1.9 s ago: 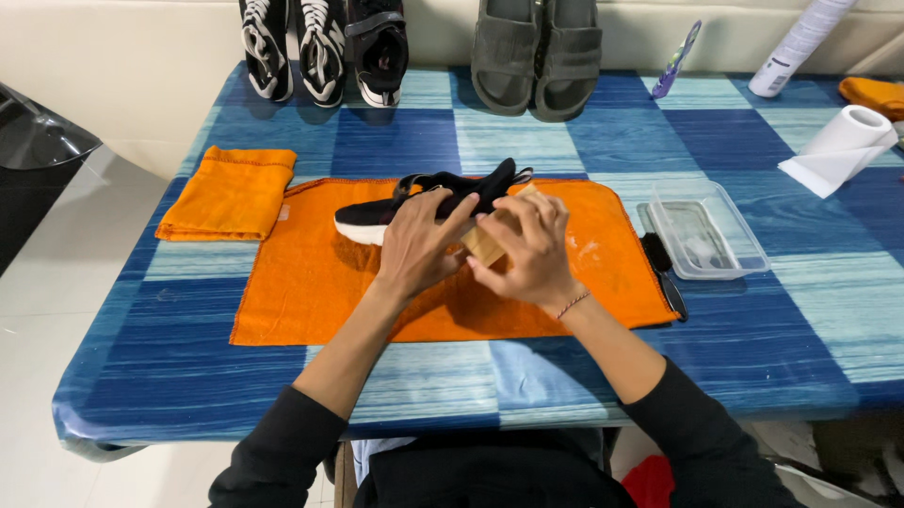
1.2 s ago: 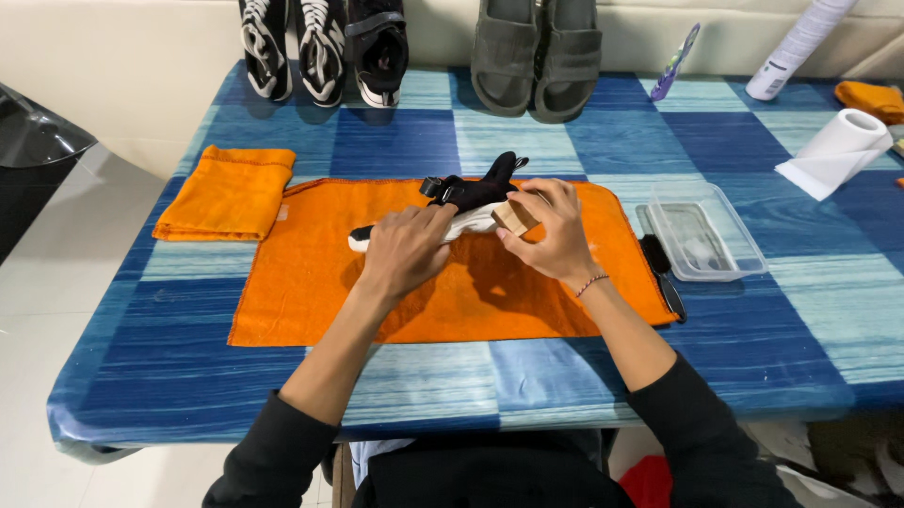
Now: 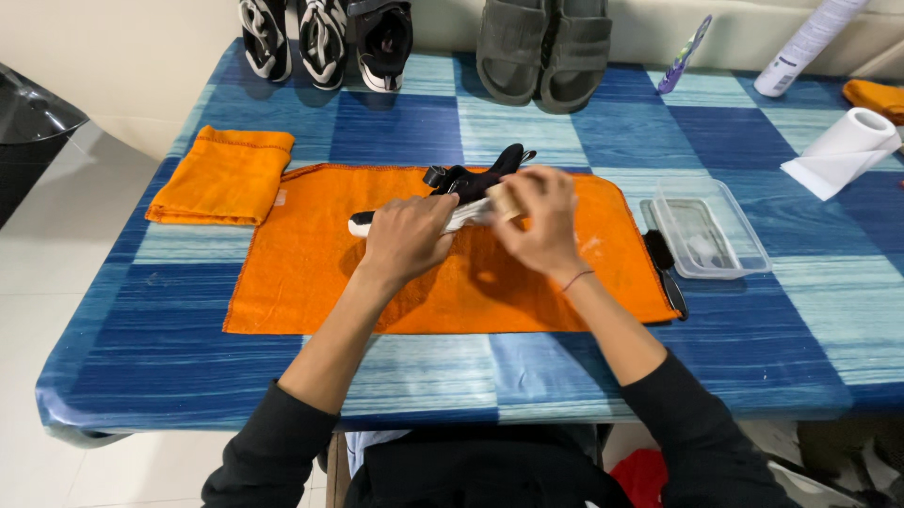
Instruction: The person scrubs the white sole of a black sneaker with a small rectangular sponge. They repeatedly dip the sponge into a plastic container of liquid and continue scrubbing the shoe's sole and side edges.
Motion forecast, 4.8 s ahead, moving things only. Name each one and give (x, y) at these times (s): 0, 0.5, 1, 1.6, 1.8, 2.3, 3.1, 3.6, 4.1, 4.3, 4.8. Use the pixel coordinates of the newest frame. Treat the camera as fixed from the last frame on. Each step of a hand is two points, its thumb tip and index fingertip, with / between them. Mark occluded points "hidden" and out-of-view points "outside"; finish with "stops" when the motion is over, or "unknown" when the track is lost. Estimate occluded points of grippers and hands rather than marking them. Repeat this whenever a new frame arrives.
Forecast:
small tan rectangular scrubbing block: (511, 200) (539, 187) (539, 190) (533, 188) (542, 187) (586, 188) (581, 202) (583, 203) (710, 195) (702, 208) (696, 215)
right hand: (491, 214)/(507, 181) (520, 203)/(530, 172) (516, 209)/(524, 177) (512, 207)/(522, 173) (517, 214)/(532, 170) (564, 189)/(587, 185) (574, 215)/(587, 199) (571, 216)/(591, 199) (702, 195)/(717, 195) (694, 209)/(708, 207) (686, 218)/(703, 218)

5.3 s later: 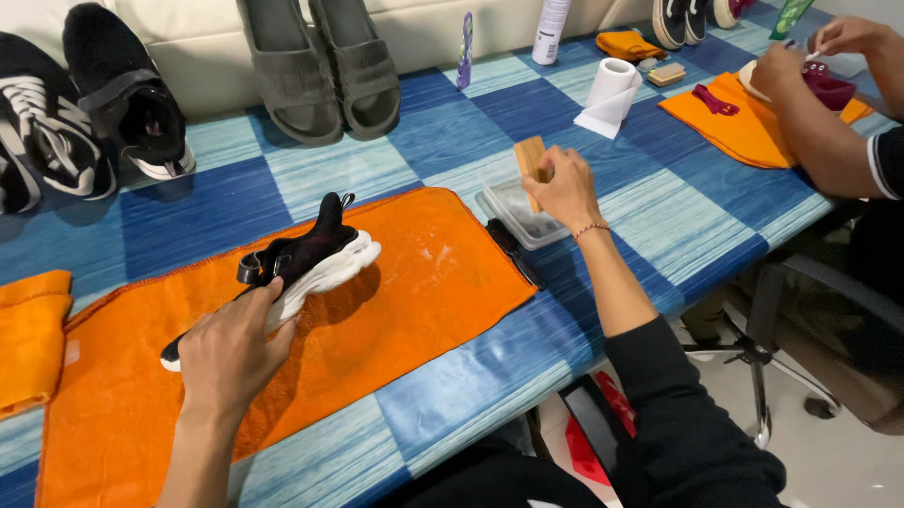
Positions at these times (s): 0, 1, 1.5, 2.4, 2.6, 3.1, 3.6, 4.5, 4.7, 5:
black sneaker with white sole: (284, 279) (284, 280) (287, 280) (284, 278) (286, 277) (283, 277) (283, 279) (298, 282) stops
small tan rectangular scrubbing block: (534, 167) (537, 165) (528, 193) (441, 197) (415, 230) (421, 219) (399, 232) (371, 236) (343, 278) (375, 228)
left hand: (284, 314)/(271, 291) (286, 315)/(273, 292) (288, 315)/(274, 290) (290, 316)/(278, 286) (293, 316)/(280, 288) (291, 315)/(278, 291) (292, 313)/(283, 284) (298, 329)/(297, 282) (297, 334)/(300, 285) (300, 326)/(302, 280)
right hand: (525, 183)/(542, 171) (529, 172)/(547, 170) (518, 196)/(535, 193) (439, 217)/(456, 202) (416, 241)/(428, 231) (415, 242)/(426, 215) (409, 253)/(390, 204) (352, 263)/(350, 216) (331, 294)/(320, 241) (359, 255)/(362, 210)

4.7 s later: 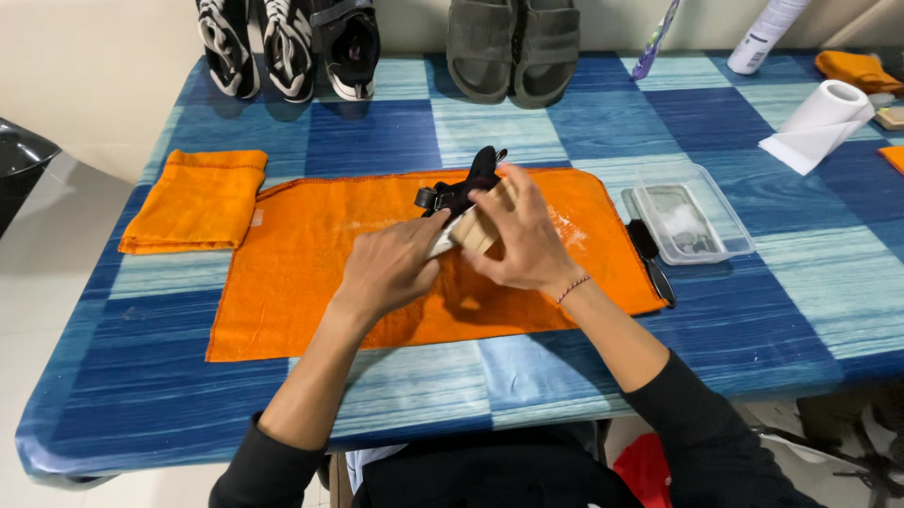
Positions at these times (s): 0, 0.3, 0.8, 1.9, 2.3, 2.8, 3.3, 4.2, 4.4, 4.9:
small tan rectangular scrubbing block: (484, 226) (524, 190) (522, 195) (488, 223) (494, 214) (487, 218) (487, 220) (485, 210) (509, 194) (514, 188)
right hand: (469, 237)/(476, 186) (500, 210)/(518, 169) (502, 214)/(513, 175) (469, 246)/(475, 199) (479, 229)/(488, 187) (465, 245)/(473, 206) (471, 241)/(473, 204) (474, 224)/(480, 183) (485, 227)/(491, 190) (489, 212)/(500, 176)

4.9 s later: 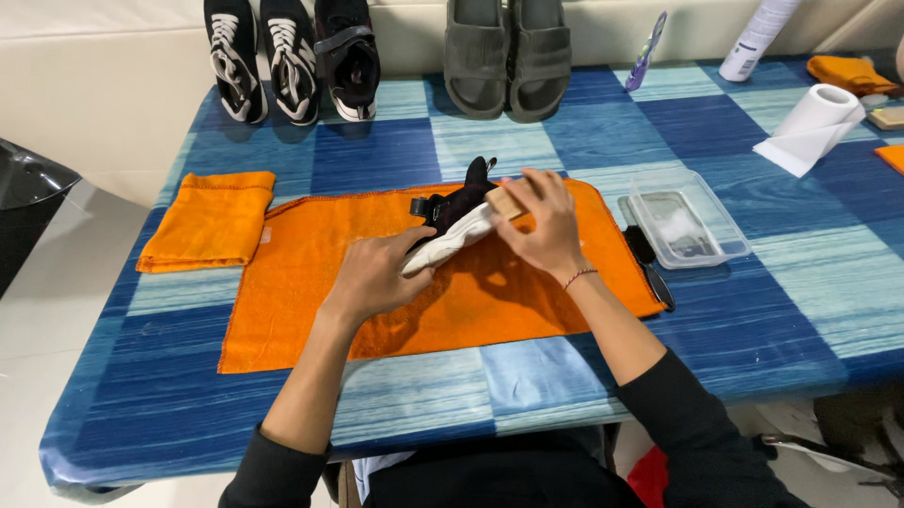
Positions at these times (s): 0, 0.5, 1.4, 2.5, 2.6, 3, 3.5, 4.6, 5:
small tan rectangular scrubbing block: (511, 199) (519, 193) (504, 207) (509, 199) (513, 198) (506, 203) (503, 207) (493, 215) (519, 192)
right hand: (488, 223)/(497, 188) (501, 213)/(510, 180) (480, 235)/(485, 196) (491, 222)/(497, 184) (495, 216)/(506, 181) (486, 228)/(493, 189) (484, 231)/(490, 193) (479, 230)/(489, 190) (501, 210)/(514, 178)

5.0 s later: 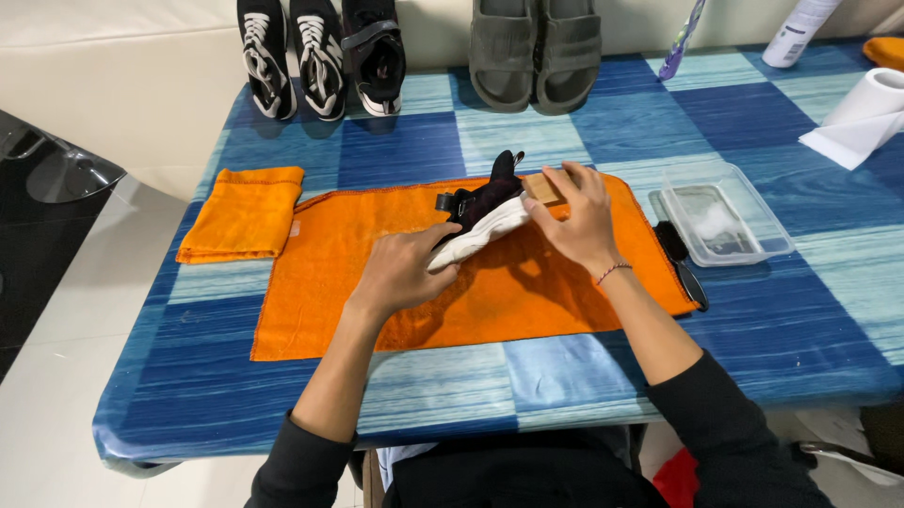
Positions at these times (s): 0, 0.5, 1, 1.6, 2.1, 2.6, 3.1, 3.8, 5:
small tan rectangular scrubbing block: (545, 188) (540, 191) (542, 191) (548, 193) (534, 201) (515, 217) (543, 194) (525, 217) (513, 219)
left hand: (452, 267)/(459, 229) (451, 266)/(458, 228) (452, 265)/(459, 228) (449, 266)/(456, 229) (451, 266)/(456, 229) (450, 267)/(457, 229) (455, 273)/(458, 234) (470, 271)/(459, 259) (482, 271)/(464, 266)
right hand: (526, 207)/(540, 173) (521, 210)/(535, 173) (522, 212)/(531, 177) (528, 218)/(532, 180) (514, 225)/(517, 185) (495, 242)/(499, 202) (525, 210)/(536, 173) (510, 235)/(516, 195) (498, 252)/(497, 212)

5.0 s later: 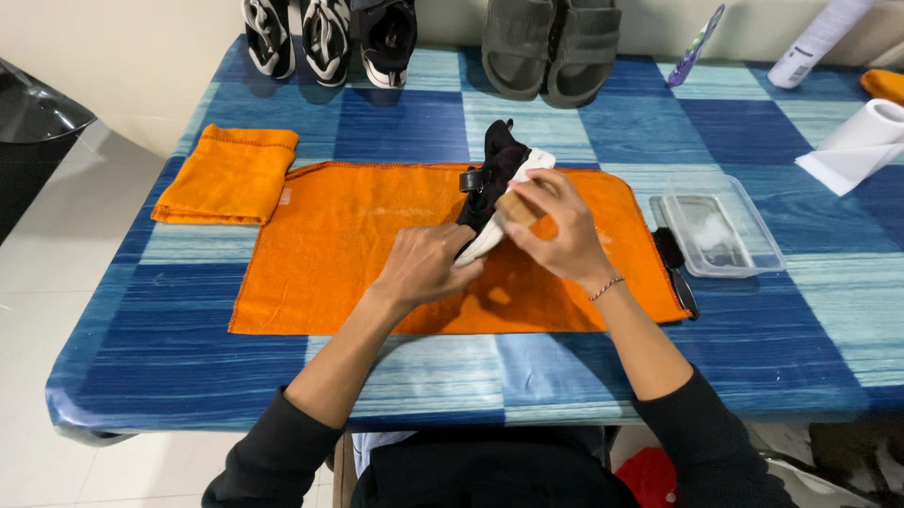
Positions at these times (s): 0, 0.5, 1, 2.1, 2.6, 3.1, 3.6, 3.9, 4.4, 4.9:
small tan rectangular scrubbing block: (523, 206) (526, 200) (529, 196) (494, 250) (500, 244) (509, 232) (515, 221) (517, 217) (524, 212) (524, 213)
left hand: (486, 256)/(467, 249) (490, 258)/(469, 253) (473, 274)/(466, 246) (454, 262)/(452, 265) (474, 273)/(456, 267) (474, 279)/(457, 263) (476, 273)/(454, 265) (477, 273)/(452, 266) (472, 274)/(464, 257) (458, 271)/(478, 224)
right hand: (504, 238)/(507, 197) (511, 220)/(520, 180) (510, 221)/(521, 179) (473, 295)/(468, 246) (485, 272)/(484, 222) (489, 254)/(495, 207) (501, 240)/(503, 197) (496, 254)/(495, 211) (502, 245)/(503, 201) (503, 244)/(506, 196)

